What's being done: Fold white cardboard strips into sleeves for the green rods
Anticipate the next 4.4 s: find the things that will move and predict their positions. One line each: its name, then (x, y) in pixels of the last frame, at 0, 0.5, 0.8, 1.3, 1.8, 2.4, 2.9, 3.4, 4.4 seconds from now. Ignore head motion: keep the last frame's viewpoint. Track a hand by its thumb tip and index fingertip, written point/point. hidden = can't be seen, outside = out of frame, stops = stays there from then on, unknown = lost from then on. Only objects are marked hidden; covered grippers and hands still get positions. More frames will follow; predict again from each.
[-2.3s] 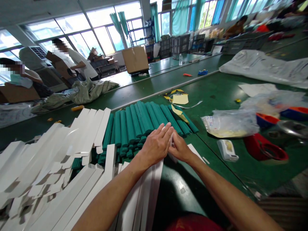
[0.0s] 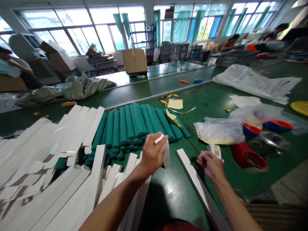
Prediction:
white cardboard sleeve box: (166, 151) (147, 151) (149, 151) (159, 156) (182, 187) (184, 180) (177, 183) stops
white cardboard sleeve box: hidden hidden hidden hidden hidden hidden (140, 188) (131, 172) (146, 150)
left hand: (163, 145)/(168, 137) (167, 148)/(161, 132) (166, 149)/(166, 134) (164, 158)/(169, 142) (158, 149)/(154, 139) (151, 152)/(150, 148) (134, 184)/(148, 177) (139, 167)/(144, 159) (155, 149)/(144, 142)
right hand: (198, 148)/(203, 152) (167, 141)/(170, 143) (165, 142)/(173, 144) (162, 156)/(167, 149) (175, 169)/(178, 165) (168, 139)/(173, 132) (159, 159)/(154, 151) (143, 167)/(140, 150) (154, 137)/(153, 127)

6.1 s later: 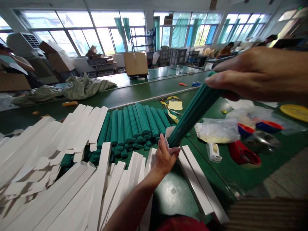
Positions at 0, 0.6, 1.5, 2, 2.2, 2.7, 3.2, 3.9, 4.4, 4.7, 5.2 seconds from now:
white cardboard sleeve box: (171, 144) (166, 143) (164, 146) (164, 145) (163, 145) (163, 151) (169, 147) (170, 147) (168, 146) (166, 145) (162, 142)
left hand: (180, 150)/(161, 136) (174, 149)/(161, 137) (164, 145)/(163, 131) (164, 140)/(167, 131) (163, 139)/(167, 133) (163, 145)/(167, 133) (163, 146)/(170, 137) (164, 147)/(171, 138) (164, 146)/(171, 136) (165, 146)/(169, 136) (164, 146)/(161, 131)

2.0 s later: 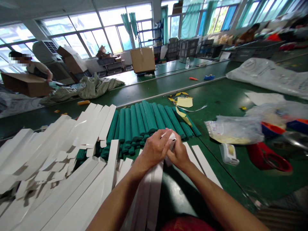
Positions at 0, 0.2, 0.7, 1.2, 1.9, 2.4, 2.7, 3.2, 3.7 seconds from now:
white cardboard sleeve box: (170, 146) (169, 146) (169, 153) (176, 149) (177, 149) (175, 147) (172, 147) (168, 144) (166, 143)
left hand: (170, 141)/(173, 131) (169, 140)/(174, 133) (169, 146)/(174, 133) (170, 147)/(177, 138) (171, 148)/(179, 138) (171, 147)/(178, 137) (172, 147)/(176, 137) (171, 147)/(167, 131) (170, 150)/(172, 135)
right hand: (164, 145)/(169, 130) (163, 146)/(167, 129) (164, 145)/(165, 128) (224, 148)/(226, 146) unknown

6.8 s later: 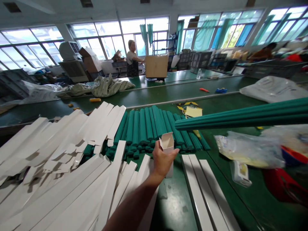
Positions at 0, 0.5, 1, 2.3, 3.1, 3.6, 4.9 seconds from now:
white cardboard sleeve box: (167, 154) (176, 153) (186, 165) (178, 152) (174, 155) (174, 155) (180, 159)
left hand: (176, 149)/(165, 143) (183, 157)/(172, 147) (191, 162)/(173, 144) (174, 148)/(175, 144) (175, 150)/(176, 140) (176, 149)/(177, 140) (174, 155)/(183, 144)

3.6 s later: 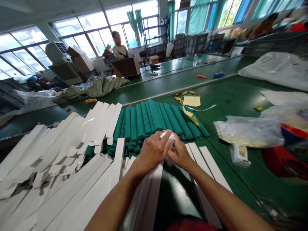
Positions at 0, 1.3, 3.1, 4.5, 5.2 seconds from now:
white cardboard sleeve box: (169, 146) (194, 147) (168, 194) (154, 161) (185, 192)
left hand: (170, 141)/(172, 132) (170, 146)/(178, 134) (169, 149)/(175, 141) (166, 151)/(171, 136) (152, 170)/(144, 163)
right hand: (164, 147)/(165, 131) (242, 151)/(245, 148) (234, 151)/(234, 153) (167, 150)/(172, 147) (174, 162)/(180, 160)

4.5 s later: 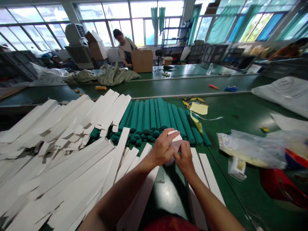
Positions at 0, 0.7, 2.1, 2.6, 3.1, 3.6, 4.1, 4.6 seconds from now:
white cardboard sleeve box: (173, 146) (183, 187) (183, 182) stops
white cardboard sleeve box: hidden (145, 187) (169, 146) (169, 150) (152, 143) (156, 141) (165, 137) (180, 149)
bundle of green rods: hidden hidden hidden hidden (173, 118) (171, 106) (187, 108) (209, 111)
left hand: (174, 146)/(181, 134) (151, 163)/(145, 155) (172, 163)/(151, 125) (175, 155)/(173, 147) (162, 139)/(147, 128) (167, 142)/(148, 126) (177, 140)/(154, 124) (190, 152)/(165, 130)
right hand: (173, 146)/(176, 145) (173, 161)/(178, 160) (167, 165)/(163, 161) unknown

